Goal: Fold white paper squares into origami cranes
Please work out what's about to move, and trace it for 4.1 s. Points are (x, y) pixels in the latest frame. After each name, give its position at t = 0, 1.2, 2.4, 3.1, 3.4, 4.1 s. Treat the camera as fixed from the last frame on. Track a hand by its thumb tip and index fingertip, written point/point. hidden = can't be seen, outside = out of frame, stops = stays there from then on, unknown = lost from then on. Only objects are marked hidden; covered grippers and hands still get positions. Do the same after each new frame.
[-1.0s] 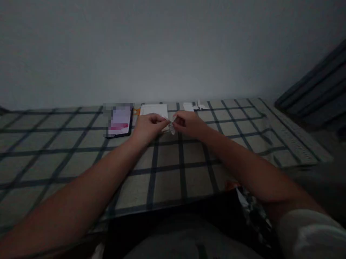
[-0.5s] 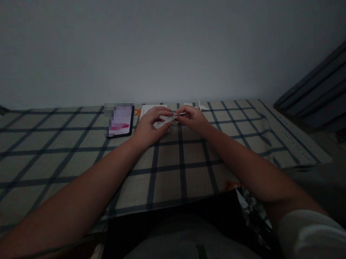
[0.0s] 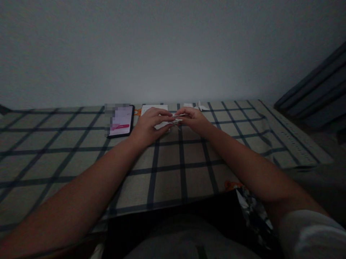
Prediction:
left hand: (172, 126)/(175, 121) (171, 123)/(170, 122) (171, 121)/(169, 120) (172, 121)/(169, 121) (169, 116)/(165, 121) (172, 121)/(170, 117)

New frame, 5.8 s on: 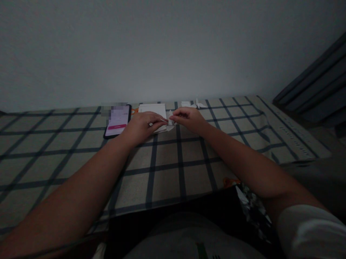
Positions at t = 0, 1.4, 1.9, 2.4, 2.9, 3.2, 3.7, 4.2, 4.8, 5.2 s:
white origami crane: (170, 124) (169, 123) (169, 124) (169, 124) (169, 124) (170, 124) (170, 125) (172, 120) (170, 117) (171, 116)
left hand: (165, 123)/(168, 124) (167, 123)/(165, 121) (165, 124)/(166, 122) (165, 124)/(164, 122) (165, 125)/(165, 123) (166, 120)/(166, 120) (167, 122)/(168, 122) (171, 121)/(166, 128) (170, 118)/(164, 123) (169, 117)/(161, 123)
right hand: (169, 118)/(171, 119) (170, 121)/(170, 118) (170, 122)/(169, 119) (170, 122)/(170, 119) (170, 122)/(169, 120) (169, 122)/(170, 119) (171, 116)/(172, 118) (172, 112)/(175, 117) (173, 107)/(177, 112) (174, 110)/(178, 115)

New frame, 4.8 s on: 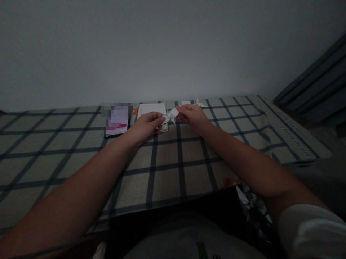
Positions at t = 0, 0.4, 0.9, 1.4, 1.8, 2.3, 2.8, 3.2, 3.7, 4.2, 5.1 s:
white origami crane: (171, 117) (172, 116) (171, 114) (171, 113) (185, 97) (194, 104) (196, 107) stops
left hand: (170, 118)/(164, 123) (169, 116)/(161, 123) (164, 112)/(160, 122) (162, 115)/(160, 120) (159, 111)/(159, 111) (159, 113)/(160, 114) (158, 111)/(158, 112) (154, 111)/(154, 112) (149, 113)/(150, 110) (150, 110)/(151, 107) (158, 123)/(155, 116)
right hand: (173, 107)/(177, 112) (174, 110)/(179, 115) (175, 106)/(178, 114) (177, 107)/(180, 111) (192, 95)/(192, 101) (199, 100)/(200, 107) (203, 102)/(202, 106) (204, 97)/(205, 103) (162, 132)/(160, 128) (160, 124)/(161, 126) (168, 109)/(168, 110)

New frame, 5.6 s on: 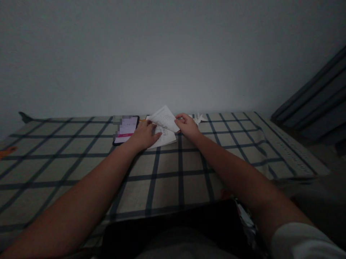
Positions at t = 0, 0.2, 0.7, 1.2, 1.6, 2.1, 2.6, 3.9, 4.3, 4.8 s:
white printed paper sheet: (164, 119) (164, 125) (164, 123) (167, 124) (168, 125) (167, 124) (166, 122) (173, 112) (181, 109) (171, 113)
left hand: (161, 133)/(156, 126) (160, 133)/(159, 123) (161, 134)/(158, 126) (163, 134)/(157, 128) (164, 134)/(156, 126) (166, 134)/(157, 128) (164, 133)/(155, 127) (168, 137)/(163, 128) (167, 137)/(162, 128) (164, 126)/(160, 118)
right hand: (175, 121)/(175, 120) (169, 123)/(170, 122) (171, 120)/(170, 125) (179, 117)/(178, 123) (179, 117)/(178, 123) (179, 115)/(178, 120) (181, 115)/(179, 120) (182, 112)/(181, 116) (194, 108)/(190, 112) (175, 118)/(173, 120)

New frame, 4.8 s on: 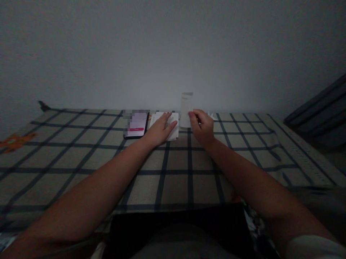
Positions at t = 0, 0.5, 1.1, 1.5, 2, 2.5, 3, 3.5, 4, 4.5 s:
white printed paper sheet: (187, 109) (169, 113) (168, 109) (166, 116) (168, 117) (167, 114) (171, 115) (175, 115) (170, 115) (170, 116)
left hand: (176, 122)/(171, 114) (156, 102)/(173, 106) (168, 111)/(172, 113) (170, 117)/(172, 112) (171, 121)/(173, 114) (166, 114)/(169, 110) (167, 115)/(169, 109) (178, 119)/(179, 118) (174, 119)/(174, 115) (175, 121)/(174, 118)
right hand: (189, 114)/(187, 117) (177, 128)/(174, 127) (187, 118)/(183, 117) (180, 128)/(177, 127) (171, 142)/(169, 132) (174, 134)/(173, 133) (182, 119)/(182, 119) (184, 115)/(185, 115) (184, 113)/(185, 110) (182, 116)/(182, 119)

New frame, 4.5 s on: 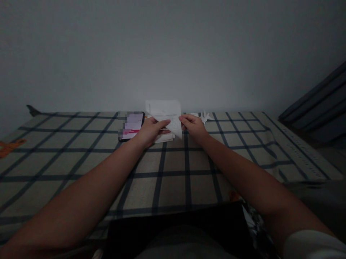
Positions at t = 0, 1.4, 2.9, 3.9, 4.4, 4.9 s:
left hand: (171, 122)/(170, 118) (170, 119)/(169, 116) (161, 110)/(161, 118) (172, 121)/(171, 126) (168, 119)/(166, 125) (174, 122)/(170, 127)

